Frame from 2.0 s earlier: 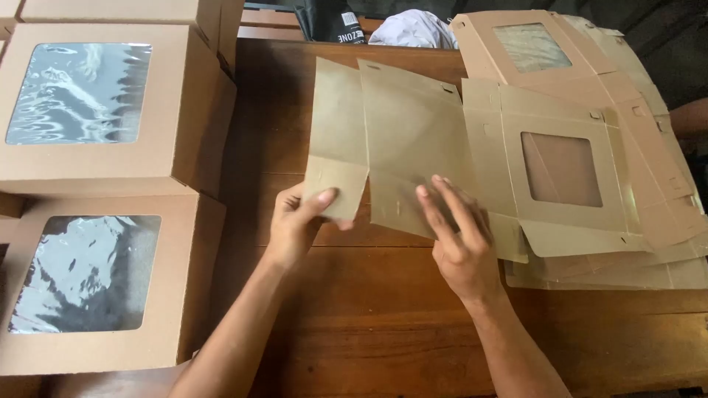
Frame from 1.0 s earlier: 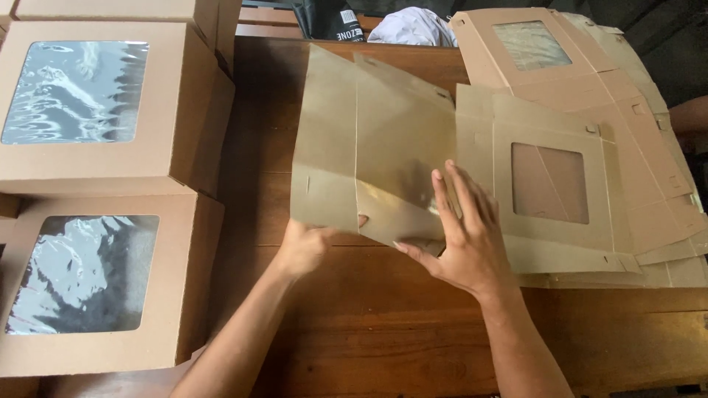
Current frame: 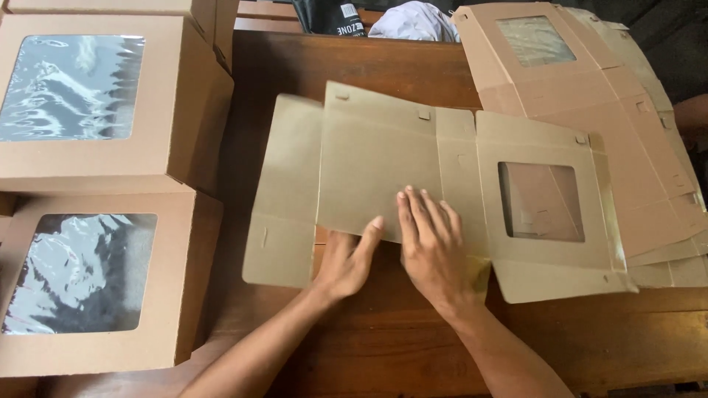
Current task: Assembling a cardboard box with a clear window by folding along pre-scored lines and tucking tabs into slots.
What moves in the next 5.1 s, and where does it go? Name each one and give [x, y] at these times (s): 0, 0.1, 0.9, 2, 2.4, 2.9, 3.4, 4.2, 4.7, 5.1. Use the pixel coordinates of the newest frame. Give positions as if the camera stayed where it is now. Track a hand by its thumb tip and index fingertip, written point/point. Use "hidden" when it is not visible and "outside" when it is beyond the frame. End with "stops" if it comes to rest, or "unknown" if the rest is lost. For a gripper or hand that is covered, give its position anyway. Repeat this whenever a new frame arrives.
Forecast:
flat cardboard box blank with clear window: [446, 186] [444, 184] [441, 186] [426, 166] [424, 165] [422, 173] [425, 179] [445, 188] [451, 193] [452, 196]
left hand: [385, 216]/[388, 208] [370, 217]/[372, 246] [379, 212]/[375, 250] [390, 207]/[380, 226] [377, 203]/[380, 219] [388, 210]/[372, 241] [375, 199]/[365, 237] [376, 208]/[364, 252] [378, 206]/[374, 251] [350, 196]/[354, 240]
right hand: [411, 226]/[399, 198] [402, 234]/[401, 199] [405, 234]/[401, 209] [395, 262]/[401, 218] [386, 274]/[390, 215] [391, 263]/[389, 227] [393, 276]/[392, 231] [418, 238]/[416, 219] [411, 237]/[410, 213] [412, 239]/[412, 218]

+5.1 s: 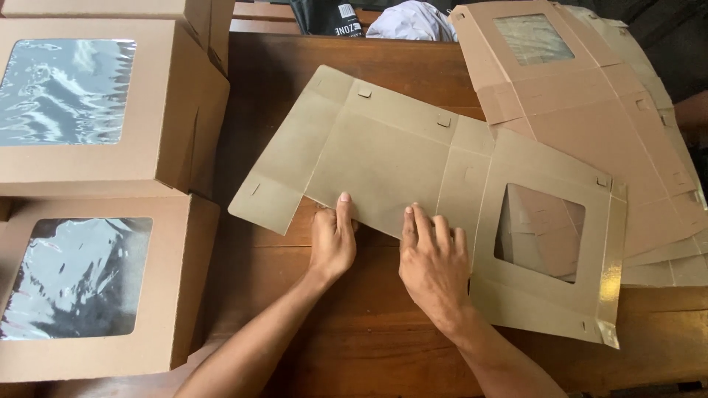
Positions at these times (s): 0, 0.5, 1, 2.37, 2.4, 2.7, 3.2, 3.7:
flat cardboard box blank with clear window: [448, 196] [450, 197] [448, 195] [435, 172] [435, 172] [433, 171] [430, 174] [444, 176]
left hand: [346, 197]/[351, 240] [318, 185]/[335, 222] [303, 178]/[309, 200] [350, 182]/[344, 180] [355, 184]/[346, 180] [366, 195]/[350, 177] [371, 200]/[348, 161] [396, 234]/[378, 200]
right hand: [409, 239]/[409, 218] [409, 237]/[410, 217] [404, 237]/[407, 212] [391, 284]/[420, 191] [391, 283]/[419, 190] [389, 276]/[425, 176] [404, 261]/[419, 187] [437, 233]/[441, 188]

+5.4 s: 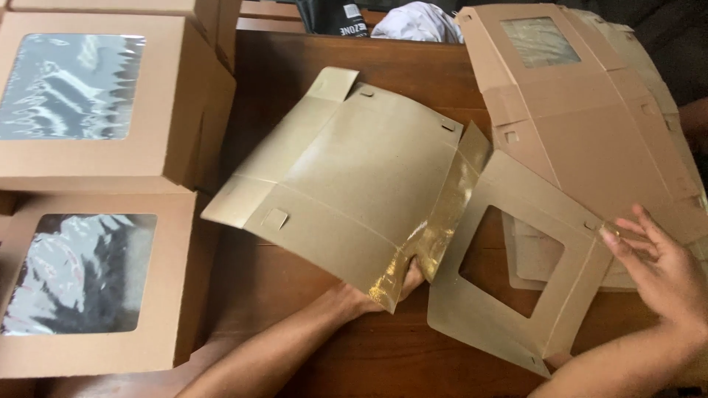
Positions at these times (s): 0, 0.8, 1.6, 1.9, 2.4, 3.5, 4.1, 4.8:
flat cardboard box blank with clear window: [431, 205] [416, 188] [403, 188] stops
left hand: [395, 252]/[400, 242] [363, 196]/[366, 201] [363, 197]/[354, 189] [362, 196]/[352, 187] [354, 199]/[348, 204] [350, 198]/[346, 211] [345, 199]/[336, 213] [361, 230]/[340, 194]
right hand: [607, 238]/[631, 206] [534, 223]/[543, 193] [422, 233]/[444, 181] [419, 225]/[445, 176] [419, 222]/[448, 174] [442, 209]/[478, 172] [439, 213]/[468, 178] [441, 210]/[470, 176]

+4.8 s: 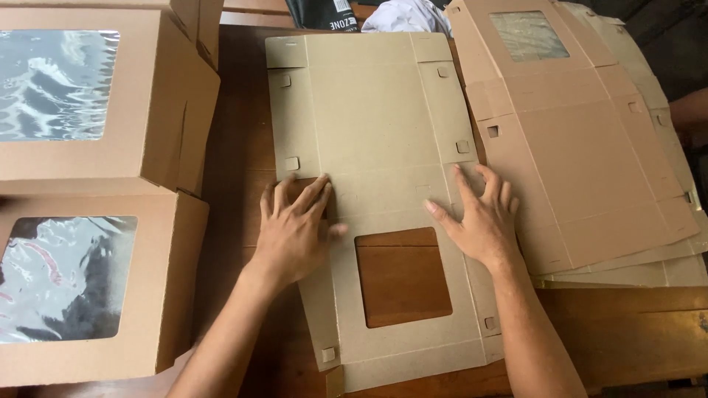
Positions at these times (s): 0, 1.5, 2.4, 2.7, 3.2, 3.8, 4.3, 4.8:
flat cardboard box blank with clear window: [385, 180] [381, 162] [391, 135] [390, 138] [379, 147] [381, 138] [376, 140] [375, 143]
left hand: [347, 227]/[326, 190] [321, 219]/[285, 196] [323, 193]/[335, 180] [356, 215]/[353, 201] [352, 221]/[344, 212] [337, 208]/[334, 217] [338, 215]/[327, 183] [333, 240]/[327, 176]
right hand: [428, 205]/[458, 171] [416, 215]/[454, 168] [448, 197]/[462, 153] [456, 201]/[465, 152] [419, 210]/[451, 159] [403, 239]/[409, 192] [352, 317]/[339, 254] [335, 342]/[319, 271]

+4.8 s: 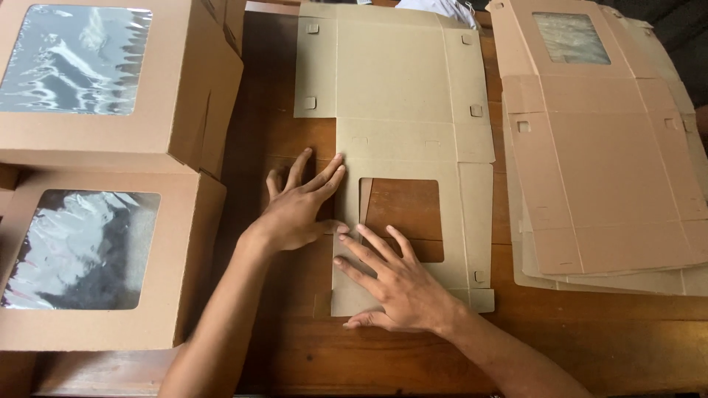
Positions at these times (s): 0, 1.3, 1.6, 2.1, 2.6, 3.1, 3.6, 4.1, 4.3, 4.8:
flat cardboard box blank with clear window: [396, 133] [402, 132] [402, 133] [405, 131] [398, 122] stops
left hand: [349, 228]/[345, 165] [343, 229]/[341, 182] [348, 227]/[341, 195] [354, 247]/[340, 193] [356, 243]/[346, 194] [355, 244]/[344, 213] [349, 249]/[343, 199] [349, 239]/[343, 197] [351, 195]/[342, 190] [351, 194]/[344, 173]
right hand: [347, 329]/[334, 258] [345, 329]/[339, 280] [351, 330]/[344, 282] [436, 231]/[464, 182] [441, 218]/[471, 173] [435, 216]/[471, 176] stops

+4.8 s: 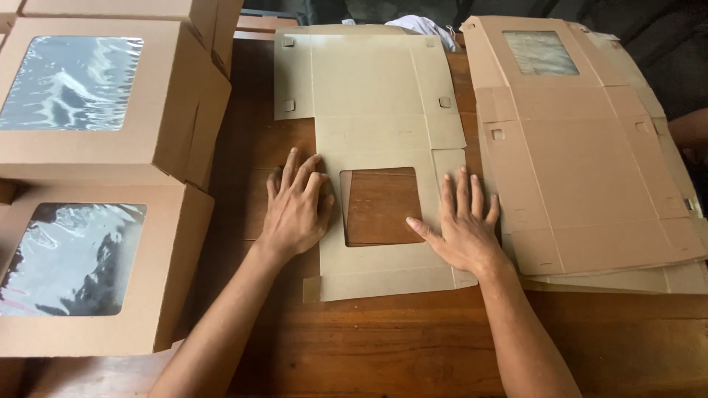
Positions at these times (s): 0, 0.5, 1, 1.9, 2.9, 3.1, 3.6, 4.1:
flat cardboard box blank with clear window: [373, 129] [373, 131] [375, 127] [383, 96] [378, 128] [377, 136] [383, 141] [369, 146]
left hand: [331, 201]/[325, 182] [342, 196]/[322, 182] [329, 261]/[304, 272] [306, 195]/[315, 217] [301, 189]/[321, 181] [295, 182]/[315, 173] [311, 188]/[327, 169] [336, 211]/[324, 206]
right hand: [410, 223]/[448, 182] [410, 223]/[448, 182] [411, 219]/[448, 180] [405, 225]/[389, 206] [395, 284]/[373, 267] [400, 291]/[373, 276] [365, 325]/[352, 275] [349, 354]/[337, 280]

